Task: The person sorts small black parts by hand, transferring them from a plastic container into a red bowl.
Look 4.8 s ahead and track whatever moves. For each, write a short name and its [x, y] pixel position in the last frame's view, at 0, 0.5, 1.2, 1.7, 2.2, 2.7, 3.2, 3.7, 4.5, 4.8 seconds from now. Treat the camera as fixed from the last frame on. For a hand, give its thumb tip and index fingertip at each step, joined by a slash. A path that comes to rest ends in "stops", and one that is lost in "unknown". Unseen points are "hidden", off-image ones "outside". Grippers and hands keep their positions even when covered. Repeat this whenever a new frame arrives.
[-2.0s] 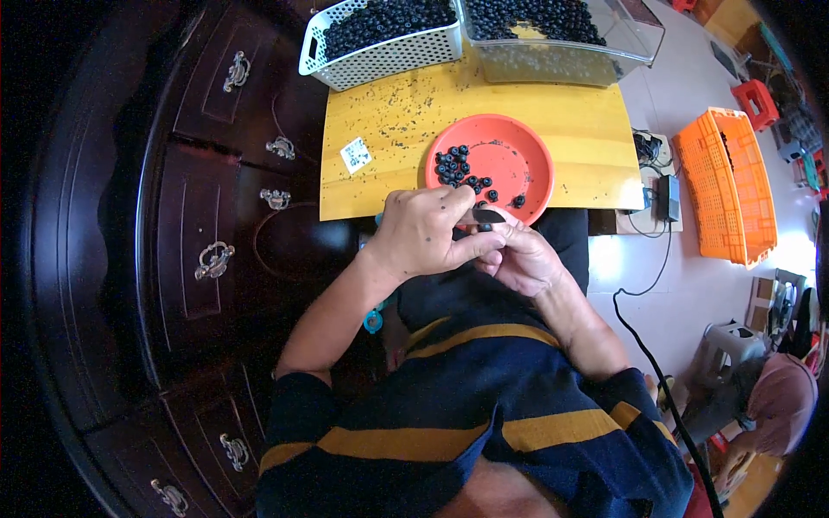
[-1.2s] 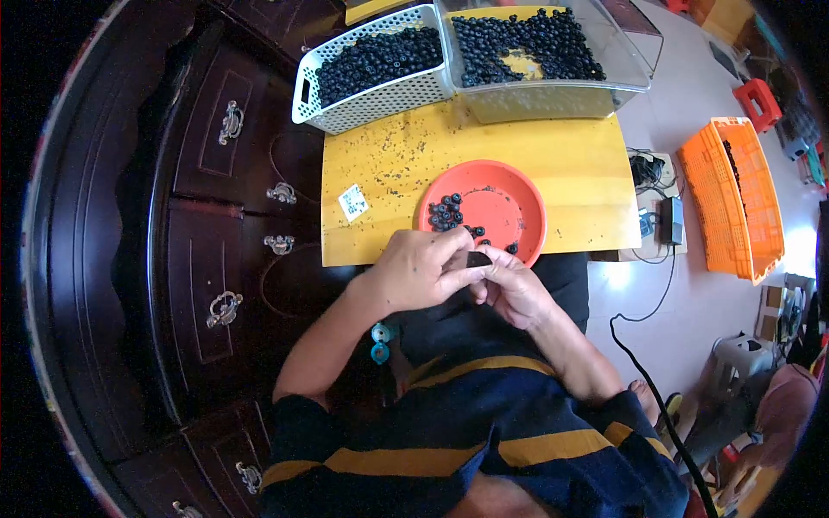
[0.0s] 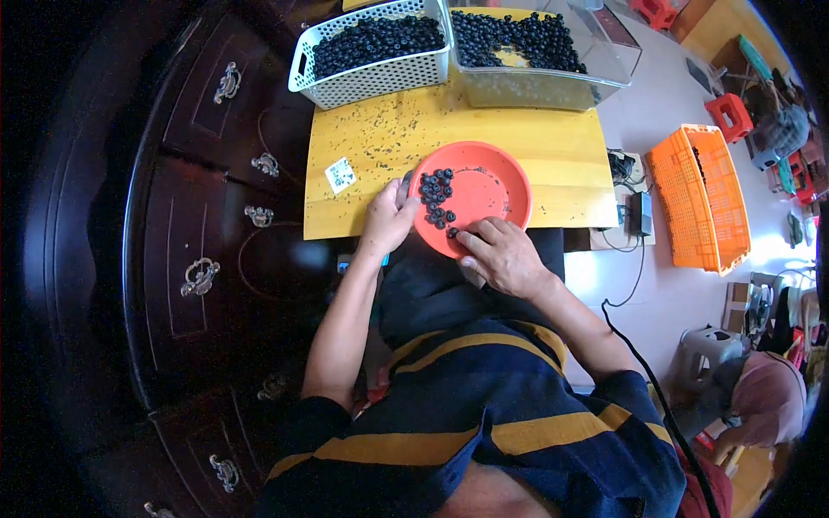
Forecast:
small knife with blue handle: [404, 189] [407, 187] [403, 182] [393, 218] [441, 254] [435, 255] [435, 264] [458, 250] [468, 242] [469, 241]
left hand: [415, 198]/[412, 185] [418, 196]/[417, 186] [414, 193]/[409, 181] [419, 224]/[412, 203] [461, 257]/[456, 242] [462, 254]/[455, 243] [465, 257]/[450, 251] [484, 269]/[452, 244] [489, 264]/[459, 244] [491, 265]/[461, 242]
right hand: [465, 262]/[461, 238] [462, 251]/[468, 240] [524, 171]/[506, 175] [480, 200]/[465, 222] [468, 237]/[451, 255] [471, 236]/[466, 255] [482, 230]/[477, 249] [484, 237]/[470, 252] [486, 233]/[478, 243] [485, 235]/[473, 244]

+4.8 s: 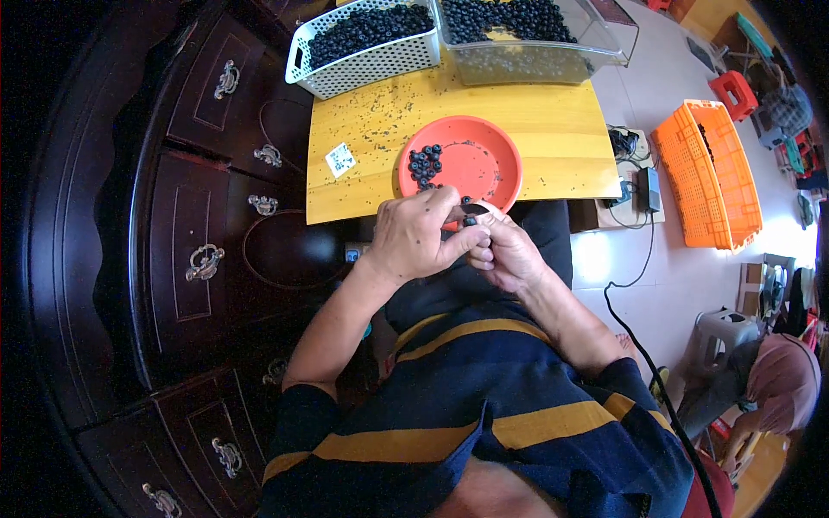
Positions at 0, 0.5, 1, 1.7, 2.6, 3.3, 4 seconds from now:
small knife with blue handle: [462, 211] [463, 213] [461, 209] [420, 148] [426, 203] [408, 226] [420, 224]
left hand: [487, 234]/[455, 213] [485, 231]/[453, 214] [478, 224]/[463, 206] [433, 158]/[421, 143] [452, 214]/[446, 207] [435, 219]/[442, 205] [436, 207]/[447, 200]
right hand: [480, 205]/[469, 215] [478, 207]/[467, 214] [482, 199]/[474, 217] [475, 201]/[449, 200] [466, 197]/[444, 201] [444, 202]/[422, 213] [447, 194]/[430, 210]

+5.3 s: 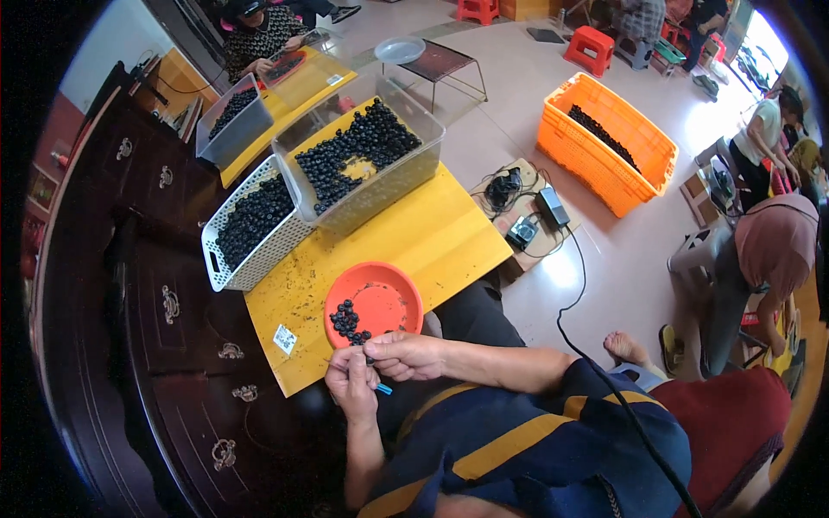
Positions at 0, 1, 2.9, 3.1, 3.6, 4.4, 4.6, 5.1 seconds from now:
small knife with blue handle: [368, 370] [365, 373] [373, 323] [374, 322] [359, 325] [244, 246] [331, 304] [383, 330]
small black part: hidden [366, 354] hidden hidden [379, 319] hidden hidden hidden
left hand: [356, 355]/[363, 355] [353, 349]/[359, 348] [387, 327]/[365, 330] [389, 327]/[367, 330] [379, 328]/[361, 325] [263, 243]/[244, 237] [346, 313]/[335, 296] [390, 332]/[377, 318]
right hand: [368, 341]/[374, 357] [366, 339]/[371, 358] [386, 313]/[386, 319] [388, 312]/[386, 316] [381, 307]/[384, 316] [390, 299]/[375, 314] [387, 296]/[371, 308] [382, 313]/[367, 316]

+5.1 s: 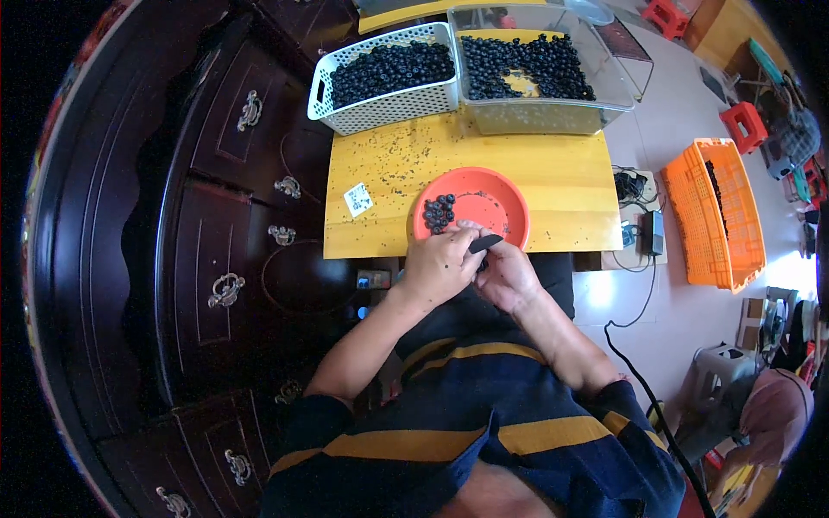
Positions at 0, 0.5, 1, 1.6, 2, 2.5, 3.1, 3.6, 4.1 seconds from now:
small knife with blue handle: [477, 246] [456, 239] [450, 244] [451, 239] [459, 243] [462, 240] [464, 235] stops
left hand: [482, 252]/[478, 231] [468, 247]/[461, 242] [471, 243]/[470, 230] [479, 253]/[455, 238] [484, 262]/[455, 245] [481, 256]/[453, 245] [481, 244]/[465, 234] [481, 243]/[477, 228] [478, 234]/[475, 225]
right hand: [483, 229]/[465, 224] [483, 229]/[471, 240] [486, 222]/[479, 241] [483, 227]/[479, 246] [480, 238]/[469, 242] [481, 231]/[478, 244] [485, 229]/[478, 240] [487, 229]/[484, 245] [489, 223]/[483, 238]

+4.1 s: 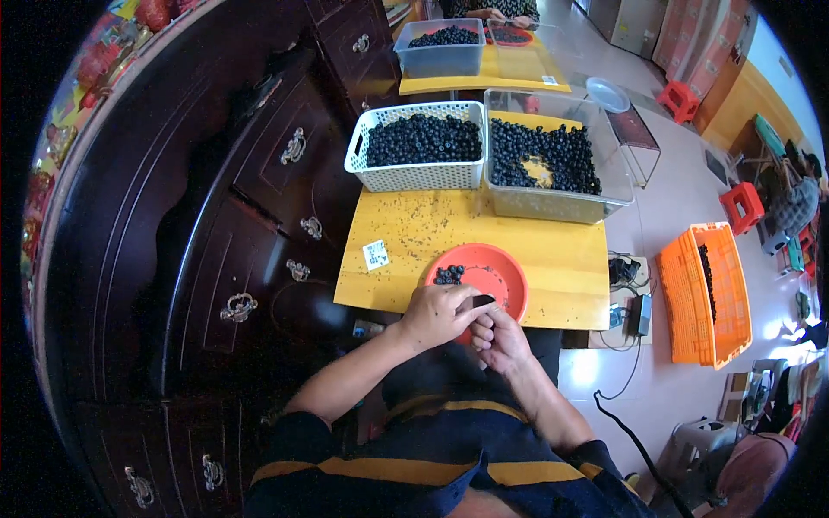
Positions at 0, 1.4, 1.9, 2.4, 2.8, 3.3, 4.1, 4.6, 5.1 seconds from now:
small knife with blue handle: [473, 303] [480, 310] [463, 300] [452, 301] [445, 318] [467, 306] [468, 308] [456, 290] [435, 204]
left hand: [483, 305]/[481, 296] [483, 323]/[483, 303] [478, 305]/[472, 299] [477, 309]/[479, 303] [469, 303]/[475, 303] [485, 323]/[466, 305] [483, 321]/[458, 312] [459, 300]/[453, 289] [446, 224]/[435, 206]
right hand: [493, 296]/[485, 309] [496, 287]/[470, 287] [488, 300]/[477, 303] [489, 297]/[473, 302] [495, 299]/[477, 307] [491, 302]/[482, 307] [490, 296]/[483, 306] [486, 297]/[471, 305] [502, 289]/[480, 287]

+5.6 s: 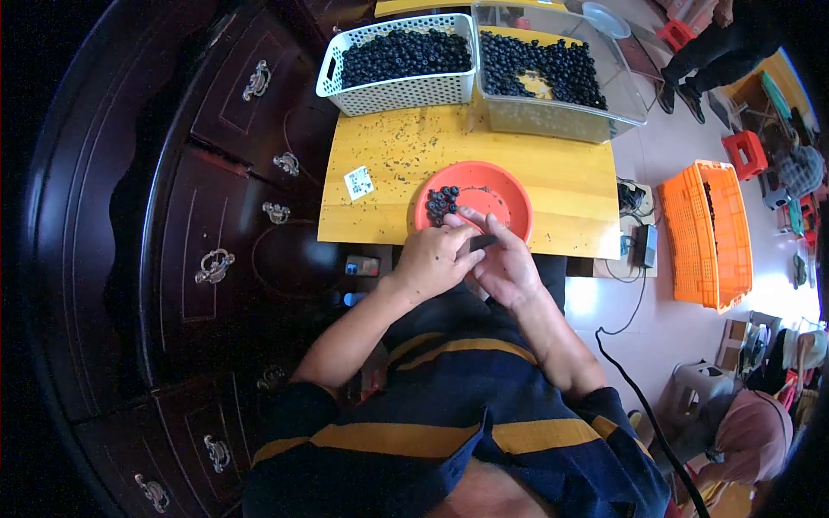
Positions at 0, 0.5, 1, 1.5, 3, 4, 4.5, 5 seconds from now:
small knife with blue handle: [475, 243] [448, 234] [445, 237] [460, 239] [457, 237] [447, 234] [453, 235] [453, 228]
left hand: [480, 253]/[479, 233] [469, 251]/[467, 242] [470, 252]/[456, 232] [482, 257]/[451, 237] [472, 251]/[444, 237] [465, 248]/[441, 234] [468, 247]/[444, 234] [460, 238]/[452, 226]
right hand: [494, 215]/[463, 212] [477, 232]/[464, 245] [485, 230]/[468, 234] [483, 236]/[470, 230] [475, 224]/[464, 230] [467, 231]/[452, 230] [476, 223]/[463, 228] [477, 223]/[458, 229]

